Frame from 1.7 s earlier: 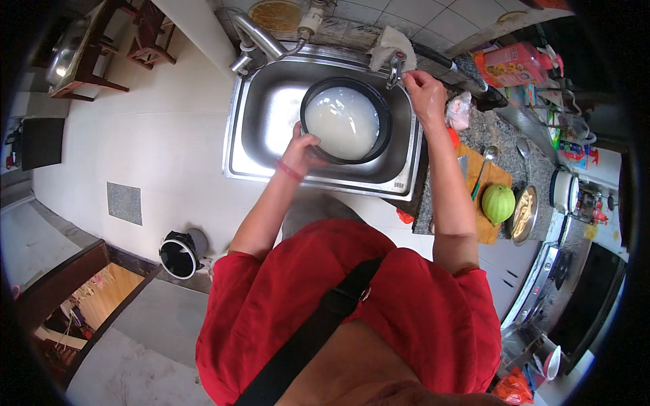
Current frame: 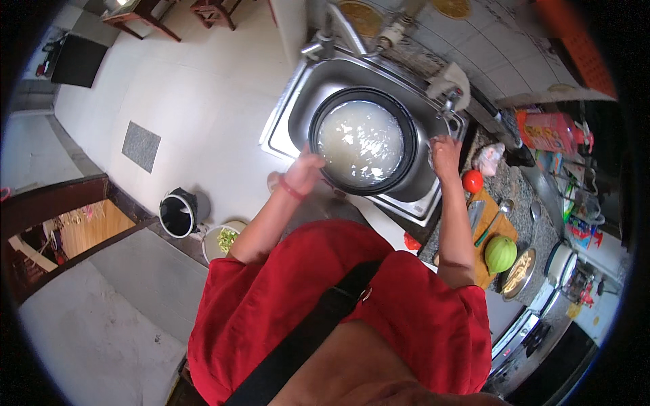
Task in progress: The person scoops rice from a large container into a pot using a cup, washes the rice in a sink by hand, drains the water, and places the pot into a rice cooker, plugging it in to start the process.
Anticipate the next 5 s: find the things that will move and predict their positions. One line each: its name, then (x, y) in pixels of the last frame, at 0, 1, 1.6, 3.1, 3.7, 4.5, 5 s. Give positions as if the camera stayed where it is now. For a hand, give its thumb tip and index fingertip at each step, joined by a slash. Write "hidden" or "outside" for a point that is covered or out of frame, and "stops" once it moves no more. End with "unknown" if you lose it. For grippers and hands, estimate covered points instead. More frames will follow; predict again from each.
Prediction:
black inner rice pot: (362, 140) (127, 166) (101, 157) (248, 112) (283, 115) (188, 87) (114, 101)
left hand: (318, 162)/(331, 145) (124, 202)/(124, 184) (99, 187)/(103, 177) (207, 103)/(222, 104) (247, 98)/(259, 103) (155, 110)/(179, 93) (97, 129)/(106, 110)
right hand: (431, 143)/(433, 145) (133, 123)/(136, 123) (102, 121)/(106, 122) (302, 124)/(304, 124) (330, 135)/(330, 136) (230, 66)/(235, 70) (133, 72)/(136, 72)

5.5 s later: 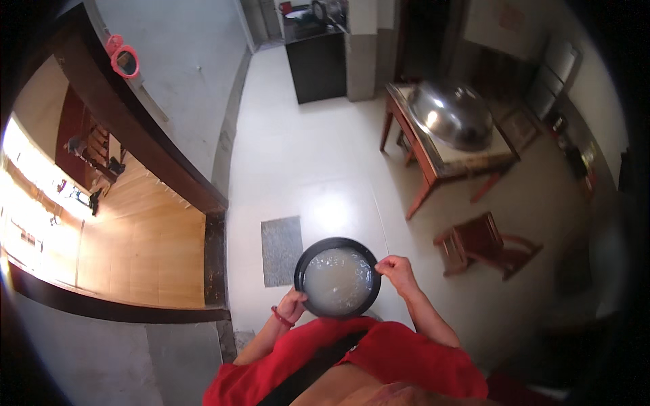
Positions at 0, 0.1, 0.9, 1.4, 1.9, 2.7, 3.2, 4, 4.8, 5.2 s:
black inner rice pot: (337, 278) (325, 254) (268, 120) (254, 82) (256, 53) (298, 22) (313, 28) (310, 29) (310, 29) hidden
dark hinged rice cooker lid: (321, 10) (321, 10) (321, 10) (321, 10) (321, 10) (321, 10) (321, 10) (321, 10) (315, 16) (313, 30)
left hand: (305, 298)/(315, 279) (293, 276)/(304, 262) (247, 134)/(252, 132) (238, 92)/(243, 92) (243, 57)/(244, 57) (289, 21)/(291, 21) (309, 27)/(313, 27) (303, 29)/(302, 31) (311, 35)/(314, 35) (319, 39)/(321, 39)
right hand: (377, 267)/(378, 267) (362, 239)/(363, 239) (290, 109)/(292, 108) (271, 73)/(272, 72) (271, 50)/(273, 49) (306, 22)/(309, 22) (317, 29)/(318, 29) (319, 29)/(320, 30) (304, 7)/(310, 5) (293, 22)/(297, 22)

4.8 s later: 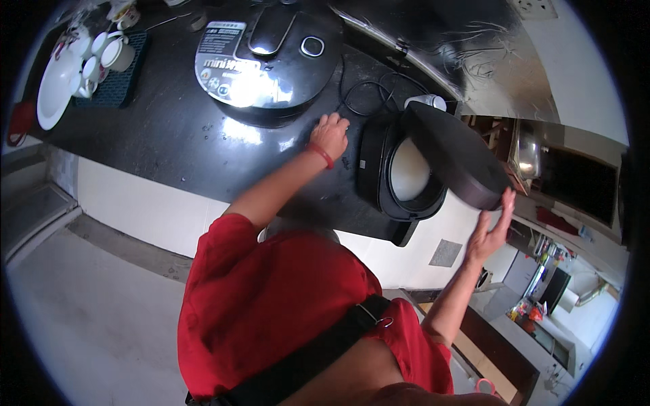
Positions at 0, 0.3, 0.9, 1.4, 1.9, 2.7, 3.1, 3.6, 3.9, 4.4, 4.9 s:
dark hinged rice cooker lid: (457, 155) (436, 171) (425, 173) (418, 177) stops
black power plug with cord: hidden hidden hidden (342, 84) (380, 65) outside outside outside outside hidden hidden
left hand: (344, 139)/(346, 128) (353, 121)/(356, 115) (363, 111)/(359, 105) (346, 89)/(345, 86) (339, 112)/(338, 105) (330, 147)/(325, 125) (245, 177)/(241, 167) (238, 171)/(235, 163) (225, 169)/(223, 162) (205, 200)/(202, 196) (210, 232)/(207, 228)
right hand: (487, 209)/(507, 192) (425, 239)/(441, 230) (405, 233)/(416, 224) (427, 207)/(428, 199) (392, 45)/(380, 50) outside outside outside outside (355, 113)/(354, 116) (287, 158)/(290, 159)

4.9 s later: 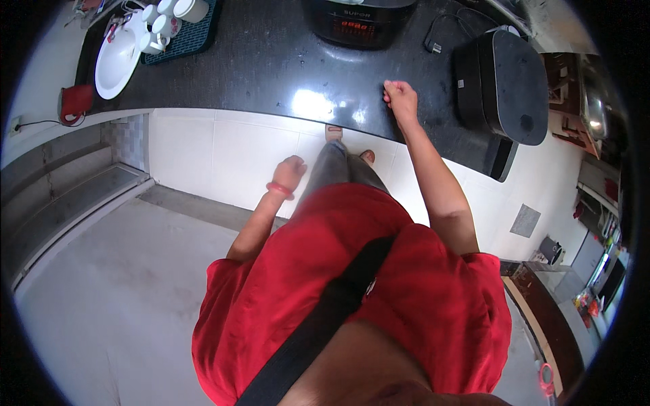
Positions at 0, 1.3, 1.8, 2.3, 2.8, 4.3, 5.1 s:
left hand: (304, 166)/(300, 163) (291, 193)/(286, 192) (277, 203)/(276, 201) (280, 201)/(280, 199) (283, 198)/(285, 198) (287, 201)/(289, 201) (293, 187)/(292, 190)
right hand: (385, 83)/(387, 86) (356, 52)/(364, 62) (384, 39)/(389, 49) (384, 29)/(393, 38) (387, 54)/(393, 63) (381, 47)/(386, 55) (469, 3)/(464, 8)

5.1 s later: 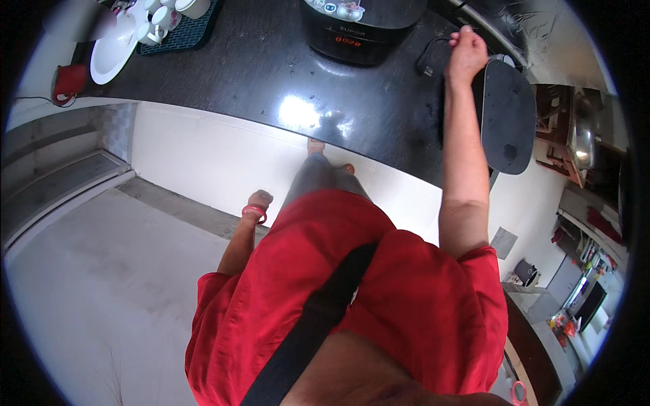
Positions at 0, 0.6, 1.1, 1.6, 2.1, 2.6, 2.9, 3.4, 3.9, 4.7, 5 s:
black power plug with cord: hidden hidden (511, 19) (449, 110) (389, 151) (384, 150) (384, 149) (435, 128) (504, 52) hidden hidden
left hand: (271, 195)/(269, 198) (264, 188)/(264, 189) (275, 204)/(276, 200) (317, 210)/(309, 207) (324, 220)/(316, 214) (326, 221)/(320, 213) (324, 221)/(318, 213) (294, 171)/(288, 170) (225, 100)/(227, 114) (224, 106)/(228, 121) (224, 107)/(229, 122)

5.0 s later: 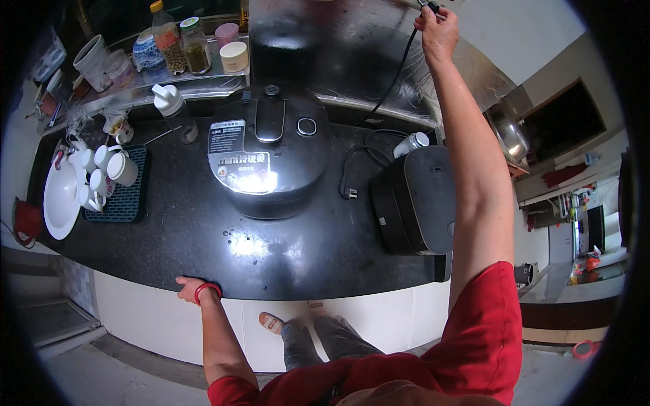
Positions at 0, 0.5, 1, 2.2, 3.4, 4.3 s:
right hand: (426, 10)/(432, 10) outside/(427, 1) (399, 88)/(399, 91) (273, 214)/(283, 229) (299, 213)/(299, 230) (307, 268)/(306, 279)

